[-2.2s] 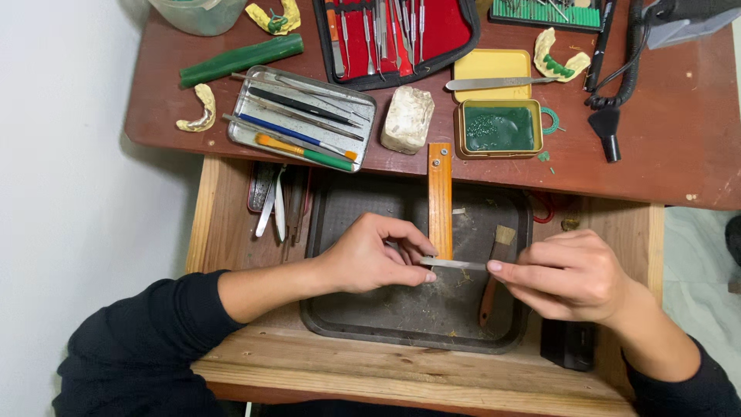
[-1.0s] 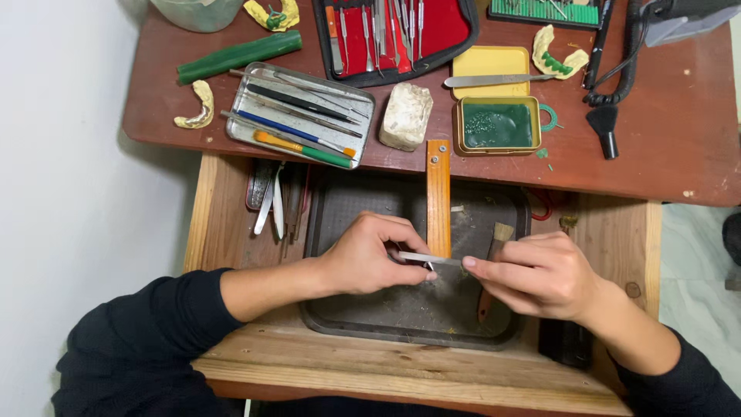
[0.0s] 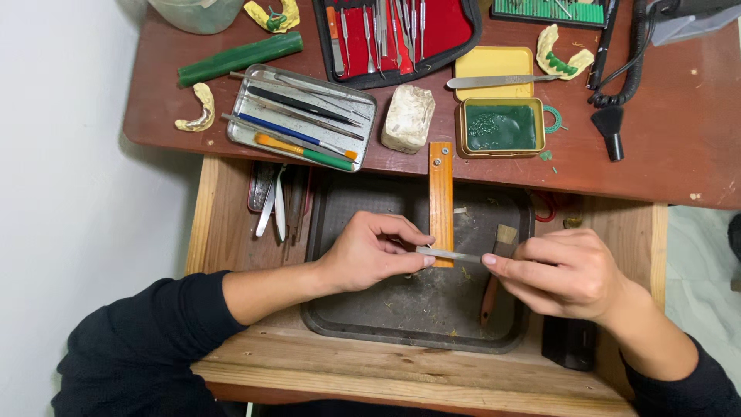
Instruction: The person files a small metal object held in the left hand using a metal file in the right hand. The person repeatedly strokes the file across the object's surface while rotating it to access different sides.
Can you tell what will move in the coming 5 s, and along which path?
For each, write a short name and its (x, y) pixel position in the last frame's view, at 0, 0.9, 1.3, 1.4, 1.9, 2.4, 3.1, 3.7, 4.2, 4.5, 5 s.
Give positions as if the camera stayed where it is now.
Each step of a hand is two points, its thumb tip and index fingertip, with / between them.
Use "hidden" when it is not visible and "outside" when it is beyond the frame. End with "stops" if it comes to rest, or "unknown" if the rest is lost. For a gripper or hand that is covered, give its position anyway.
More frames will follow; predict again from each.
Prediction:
small silver dental casting: (425, 250) (416, 261) (420, 258) (418, 247) (430, 230) (425, 226) (427, 235) (425, 238) stops
flat silver metal file: (464, 257) (455, 255) (481, 237) (491, 233) (476, 240) (472, 248) (456, 260) (458, 263) (479, 263) (471, 261) (463, 266)
left hand: (428, 265)/(430, 240) (431, 262)/(432, 244) (428, 257)/(431, 240) (423, 243)/(422, 227) (424, 259)/(415, 242) (427, 259)/(424, 218) (429, 269)/(428, 224) (427, 259)/(427, 228) (431, 265)/(429, 235) (434, 269)/(432, 236) (429, 261)/(428, 234)
right hand: (501, 266)/(492, 267) (489, 268)/(477, 267) (508, 257)/(503, 246) (516, 248)/(515, 238) (502, 258)/(503, 246) (506, 266)/(496, 250) (486, 271)/(477, 260) (490, 277)/(480, 263) (516, 273)/(500, 261) (503, 269)/(492, 259) (499, 278)/(483, 265)

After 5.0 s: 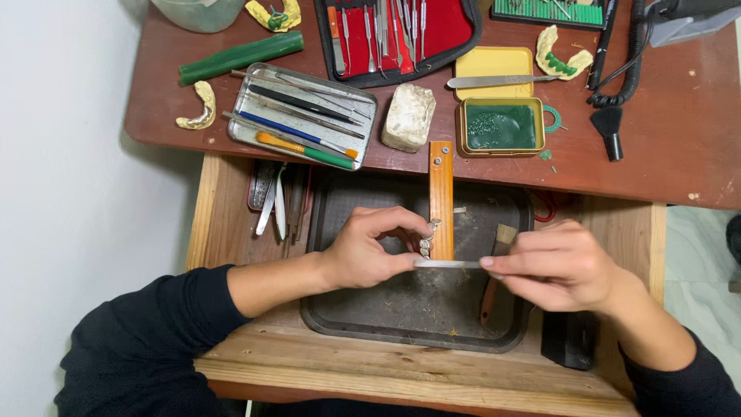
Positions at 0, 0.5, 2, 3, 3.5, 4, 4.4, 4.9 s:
flat silver metal file: (463, 264) (465, 261) (455, 261) (456, 262) (475, 248) (464, 260) (464, 263) (471, 253)
left hand: (429, 260)/(428, 232) (437, 267)/(430, 237) (434, 270)/(427, 226) (433, 277)/(435, 234) (432, 274)/(431, 231) (433, 271)/(426, 228) (433, 275)/(425, 232) (429, 278)/(425, 233)
right hand: (498, 276)/(483, 263) (498, 271)/(485, 260) (485, 263)/(480, 267) (486, 272)/(476, 261) (504, 259)/(505, 250) (496, 272)/(488, 259) (495, 273)/(487, 262) (497, 264)/(492, 254)

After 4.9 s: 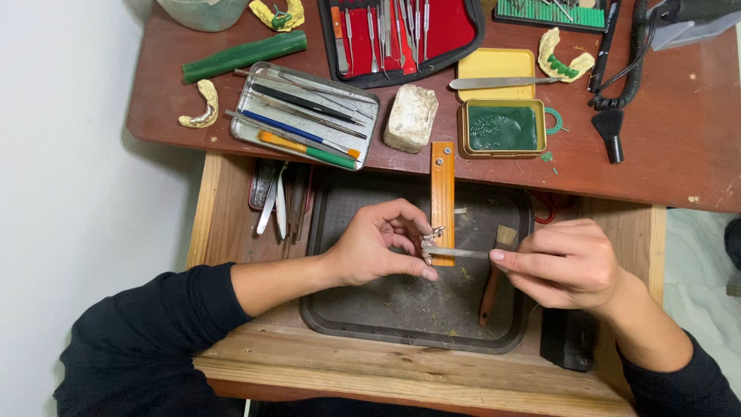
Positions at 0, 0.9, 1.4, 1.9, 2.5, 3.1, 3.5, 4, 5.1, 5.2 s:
small silver dental casting: (430, 242) (426, 229) (426, 223) (426, 232) stops
flat silver metal file: (472, 254) (600, 147) (575, 127) hidden hidden (594, 155) (589, 158) (594, 123) (305, 85) (306, 92)
left hand: (430, 279)/(427, 233) (428, 257)/(429, 218) (426, 251)/(432, 208) (425, 257)/(435, 216) (425, 263)/(439, 224) (426, 258)/(440, 220) (426, 258)/(440, 221) (428, 261)/(442, 223) (425, 260)/(436, 218) (424, 259)/(435, 218)
right hand: (498, 265)/(493, 255) (615, 164)/(616, 157) (586, 124)/(595, 116) (411, 22)/(411, 3) (443, 16)/outside (613, 161)/(612, 150) (614, 179)/(621, 170) (608, 146)/(616, 154) (335, 109)/(345, 108) (335, 101)/(343, 100)

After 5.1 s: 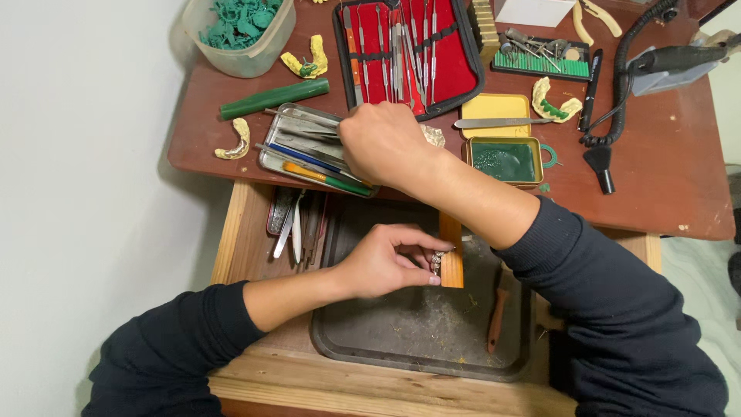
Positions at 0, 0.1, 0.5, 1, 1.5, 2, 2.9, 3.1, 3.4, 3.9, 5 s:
flat silver metal file: (330, 124) (332, 130) (340, 159) stops
thin dark needle file: (313, 145) (313, 145) (470, 243) (486, 280) (482, 285) (482, 287) (499, 281) (486, 284) (479, 287) (476, 282) (496, 279)
right hand: (355, 144)/(364, 143) (357, 138)/(363, 137) (517, 242)/(512, 239) (513, 285)/(514, 277) (513, 290)/(513, 281) (511, 296)/(508, 285) (529, 283)/(531, 281) (515, 287)/(517, 282) (504, 294)/(503, 285) (500, 285)/(501, 279) (523, 282)/(519, 276)

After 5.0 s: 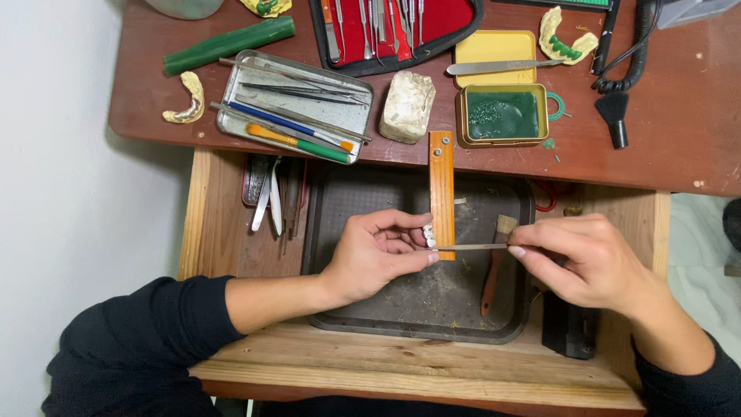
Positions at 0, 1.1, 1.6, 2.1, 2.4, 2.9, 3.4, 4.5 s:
small silver dental casting: (430, 235) (428, 235) (427, 234) (429, 235) (427, 236) (427, 235) (422, 233) (410, 220)
thin dark needle file: (490, 246) (492, 247) (474, 246) (472, 247) (501, 236) (477, 245) (503, 225) (493, 224)
left hand: (435, 263)/(433, 224) (434, 262)/(432, 224) (434, 263)/(432, 224) (434, 263)/(432, 225) (432, 263)/(432, 222) (431, 264)/(432, 221) (427, 258)/(427, 217) (427, 245)/(409, 194)
right hand: (518, 251)/(514, 245) (524, 252)/(521, 245) (501, 251)/(498, 248) (497, 254)/(493, 245) (532, 241)/(528, 235) (506, 248)/(503, 244) (537, 230)/(531, 223) (529, 236)/(530, 228)

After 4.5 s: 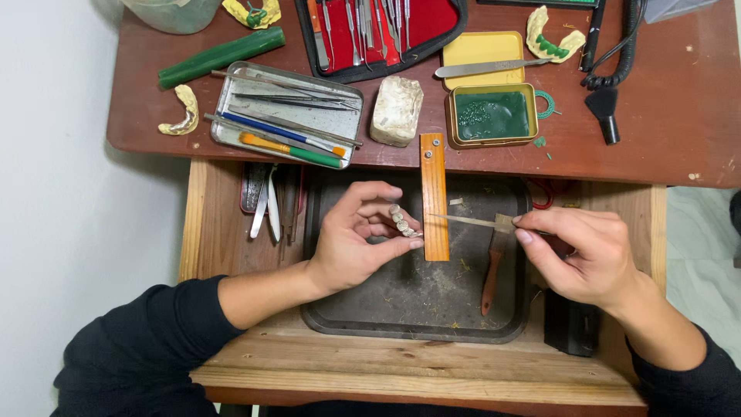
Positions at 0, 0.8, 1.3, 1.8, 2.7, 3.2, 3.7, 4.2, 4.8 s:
small silver dental casting: (403, 222) (405, 234) (415, 243) stops
thin dark needle file: (486, 224) (481, 236) (483, 232) (482, 246) (482, 250) (477, 250) (472, 241) (480, 248) (481, 248)
left hand: (420, 247)/(400, 197) (422, 248)/(426, 228) (418, 260)/(425, 224) (424, 273)/(425, 236) stops
right hand: (521, 234)/(522, 226) (509, 245)/(507, 235) (523, 241)/(517, 232) (516, 256)/(506, 243) (512, 251)/(511, 248) (502, 250)/(507, 250) (508, 252)/(501, 240) (513, 254)/(505, 247) (520, 250)/(512, 245)

